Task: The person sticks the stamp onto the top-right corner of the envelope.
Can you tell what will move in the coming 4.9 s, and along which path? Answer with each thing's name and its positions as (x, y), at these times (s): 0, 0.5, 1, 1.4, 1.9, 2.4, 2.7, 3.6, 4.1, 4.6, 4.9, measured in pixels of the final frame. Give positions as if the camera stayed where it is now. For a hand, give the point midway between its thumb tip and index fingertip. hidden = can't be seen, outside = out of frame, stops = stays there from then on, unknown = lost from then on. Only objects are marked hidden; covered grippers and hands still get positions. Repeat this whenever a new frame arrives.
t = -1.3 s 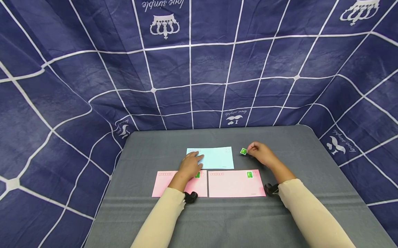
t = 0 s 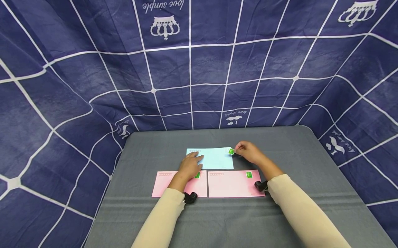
small green postage stamp: (231, 152) (227, 150) (225, 150) stops
right hand: (234, 152) (230, 151) (228, 150) stops

